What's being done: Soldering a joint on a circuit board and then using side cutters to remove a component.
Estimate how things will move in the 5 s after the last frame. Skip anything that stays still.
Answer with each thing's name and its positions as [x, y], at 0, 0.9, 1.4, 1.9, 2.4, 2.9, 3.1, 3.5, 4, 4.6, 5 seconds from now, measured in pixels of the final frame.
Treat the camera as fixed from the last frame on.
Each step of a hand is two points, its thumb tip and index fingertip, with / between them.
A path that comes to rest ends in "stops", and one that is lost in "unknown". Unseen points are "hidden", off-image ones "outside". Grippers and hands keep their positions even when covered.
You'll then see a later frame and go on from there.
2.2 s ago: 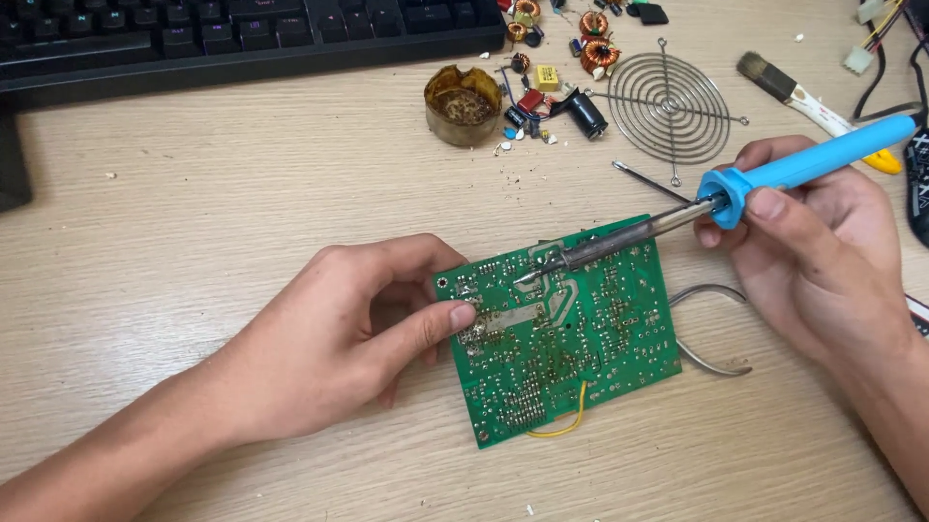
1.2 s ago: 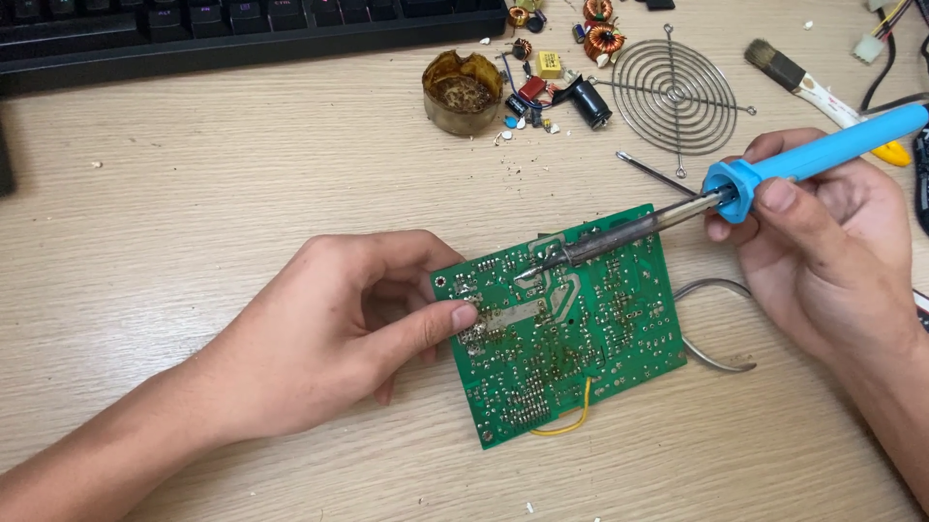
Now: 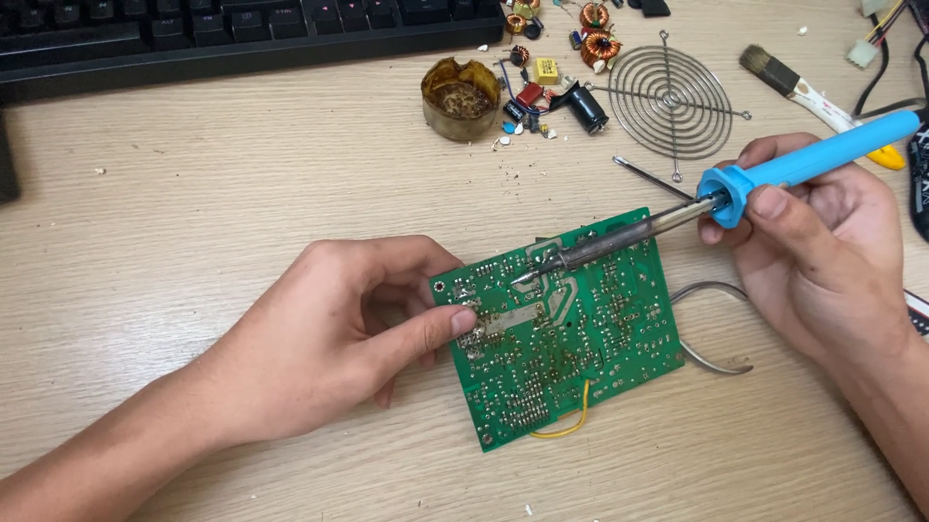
green and brown circuit board: [557, 329] [564, 333] [568, 336] [566, 335] [565, 335] [565, 335] [564, 334] [565, 333] [566, 334] [576, 329] [589, 323]
blue-handled soldering iron: [721, 197] [763, 193] [787, 192] [783, 194] [778, 195] [776, 193] [775, 194] [774, 193] [770, 193] [762, 201] [761, 204]
left hand: [472, 318]/[477, 319] [476, 321]/[478, 321] [478, 321]/[477, 322] [476, 321]/[480, 319] [476, 321]/[480, 321] [475, 321]/[475, 325] [476, 321]/[475, 324] [475, 320]/[478, 322] [475, 319]/[477, 327] [464, 308]/[504, 311] [476, 313]/[430, 355]
right hand: [756, 196]/[743, 163] [750, 204]/[741, 169] [746, 205]/[735, 169] [746, 203]/[736, 170] [750, 200]/[745, 167] [749, 199]/[741, 170] [751, 199]/[743, 169] [750, 198]/[742, 168] [748, 200]/[739, 169] [742, 208]/[726, 175] [739, 216]/[729, 177]

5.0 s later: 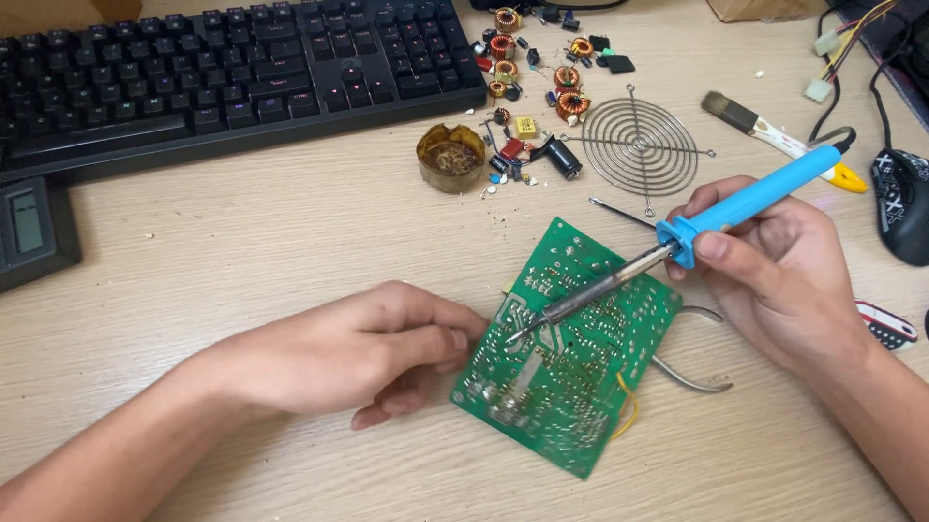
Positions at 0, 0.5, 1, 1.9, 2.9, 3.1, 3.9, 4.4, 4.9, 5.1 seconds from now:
green and brown circuit board: [566, 348] [568, 343] [569, 343] [584, 333] [537, 347] [505, 281] [549, 339] [554, 314] [516, 351] [510, 357]
blue-handled soldering iron: [676, 244] [684, 241] [683, 242] [721, 224] [694, 89] [623, 172] stops
metal side cutters: [675, 349] [675, 349] [675, 349] [675, 349] [675, 349] [675, 349] [712, 413] [690, 376] [650, 367] [652, 380]
small copper-wound inductor coil: hidden hidden hidden hidden hidden hidden [558, 372] [558, 348] [559, 327] [557, 331]
left hand: [469, 343]/[429, 382] [472, 344]/[457, 387] [471, 347]/[419, 378] [515, 406]/[510, 420] [449, 340]/[406, 373] [418, 313]/[401, 333] [515, 447]/[584, 299] [605, 425]/[598, 259] [530, 264]/[517, 279] [534, 308]/[549, 291]
right hand: [698, 247]/[689, 213] [711, 244]/[695, 209] [709, 245]/[695, 208] [747, 222]/[728, 194] [703, 56]/[716, 82] [711, 257]/[699, 202] [693, 439]/[692, 371] [672, 387]/[697, 359] [629, 378]/[659, 360] [632, 383]/[660, 359]

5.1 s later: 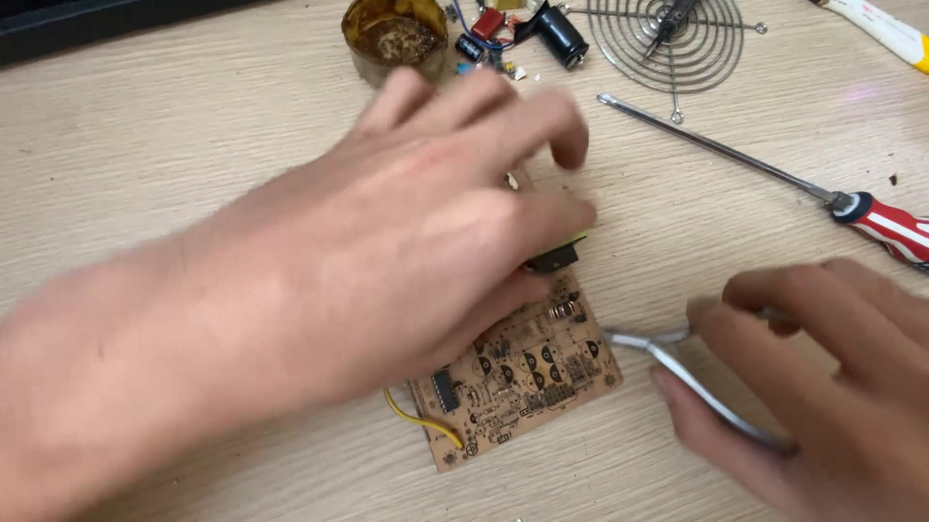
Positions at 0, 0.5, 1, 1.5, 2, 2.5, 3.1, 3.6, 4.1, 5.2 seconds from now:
green and brown circuit board: [493, 334] [504, 357] [518, 359] [521, 360] [516, 359] [545, 356] [598, 356] [619, 349] [612, 347] [631, 366]
metal side cutters: [694, 362] [678, 341] [670, 325] [689, 295] [706, 280] [684, 324] [679, 311] [688, 305] [686, 291] [693, 237]
small copper-wound inductor coil: [563, 309] [585, 303] [589, 300] [588, 294] [584, 292] [586, 274] [595, 267] [587, 270] stops
left hand: [526, 264]/[547, 238] [527, 316]/[503, 259] [539, 342]/[504, 256] [546, 341]/[501, 271] [533, 342]/[500, 260] [546, 342]/[499, 257] [632, 338]/[528, 294] [637, 324]/[542, 313] [620, 326]/[537, 305] [625, 345]/[532, 313]
right hand: [654, 350]/[693, 320] [644, 344]/[691, 312] [640, 324]/[683, 312] [658, 317]/[669, 314] [678, 312]/[713, 324] [651, 328]/[675, 303] [644, 298]/[693, 299] [638, 292]/[700, 316] [622, 308]/[670, 314] [601, 284]/[628, 243]

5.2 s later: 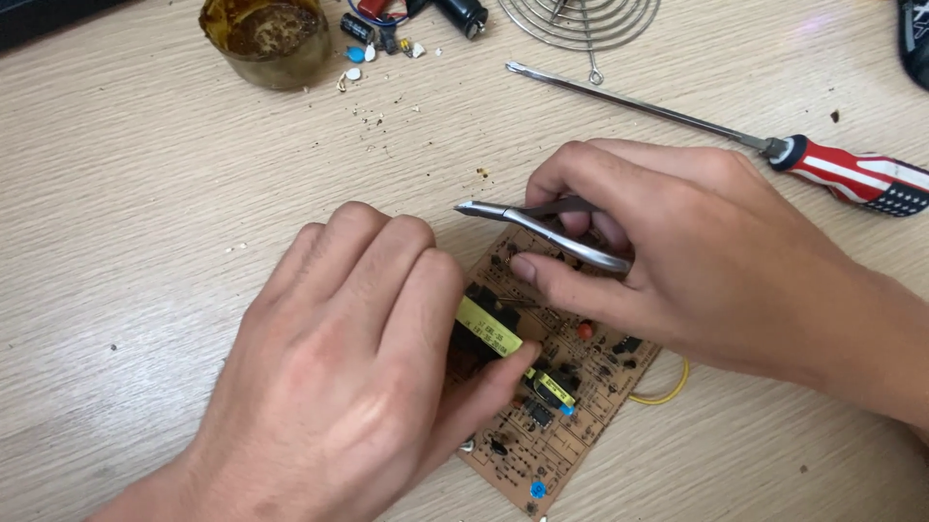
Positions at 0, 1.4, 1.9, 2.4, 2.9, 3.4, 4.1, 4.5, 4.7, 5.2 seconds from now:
green and brown circuit board: [544, 360] [543, 347] [549, 351] [553, 356] [551, 360] [446, 408] [427, 457] stops
metal side cutters: [549, 225] [598, 301] [604, 276] [745, 189] [678, 213] [637, 371] [662, 447] [681, 471] [688, 491] [696, 457]
small copper-wound inductor coil: [504, 257] [504, 257] [505, 265] [466, 240] [378, 267] [362, 269] [508, 430] [534, 446] [545, 459] [540, 433]
left hand: [541, 336]/[438, 315] [554, 335]/[457, 343] [552, 343]/[452, 345] [556, 347]/[449, 348] [383, 306]/[360, 242] [381, 300]/[366, 262] [506, 521]/[527, 440] outside/[540, 458] outside/[541, 456] [511, 510]/[544, 429]
right hand: [524, 269]/[547, 222] [567, 302]/[625, 306] [566, 286]/[614, 284] [596, 256]/[681, 268] [641, 272]/[653, 197] [605, 436]/[596, 343] [567, 404]/[544, 382] [580, 441]/[569, 396] [583, 431]/[583, 416] [604, 432]/[586, 387]

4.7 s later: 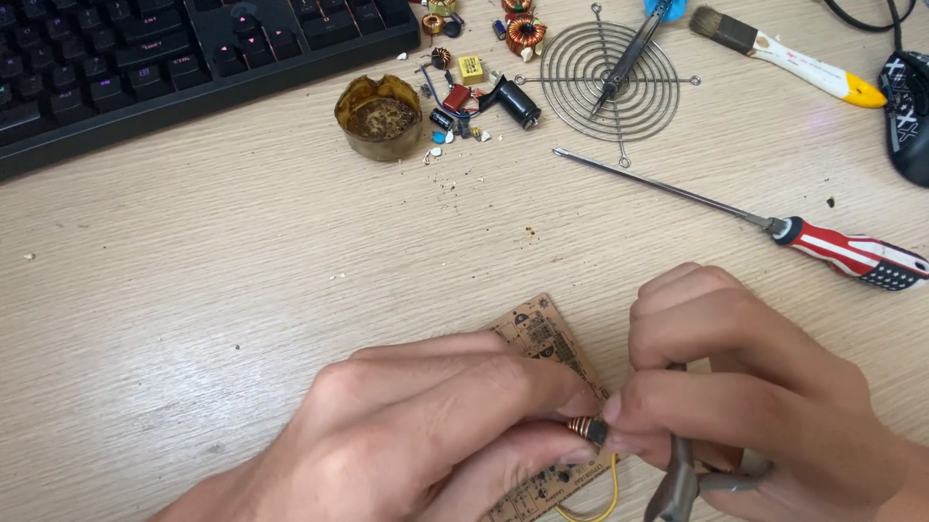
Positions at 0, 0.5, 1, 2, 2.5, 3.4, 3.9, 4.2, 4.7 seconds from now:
metal side cutters: [692, 467] [699, 444] [678, 396] [687, 378] [680, 376] [670, 396] [652, 398] [651, 394] [658, 367]
small copper-wound inductor coil: [588, 429] [585, 411] [585, 384] [574, 378] [562, 362] [563, 381] [551, 385] [558, 398] [561, 355]
left hand: [578, 445]/[589, 416] [576, 431]/[591, 398] [575, 413]/[586, 376] [576, 396]/[556, 387] [575, 382]/[537, 399] [551, 369]/[526, 389] [514, 354]/[492, 426] [541, 384]/[512, 421] [562, 378]/[560, 347]
right hand: [613, 422]/[614, 411] [629, 425]/[616, 389] [627, 394]/[614, 363] [659, 392]/[653, 312] [659, 386]/[652, 317] [640, 415]/[626, 339] [629, 412]/[617, 361] [638, 412]/[623, 361] [636, 382]/[630, 327]

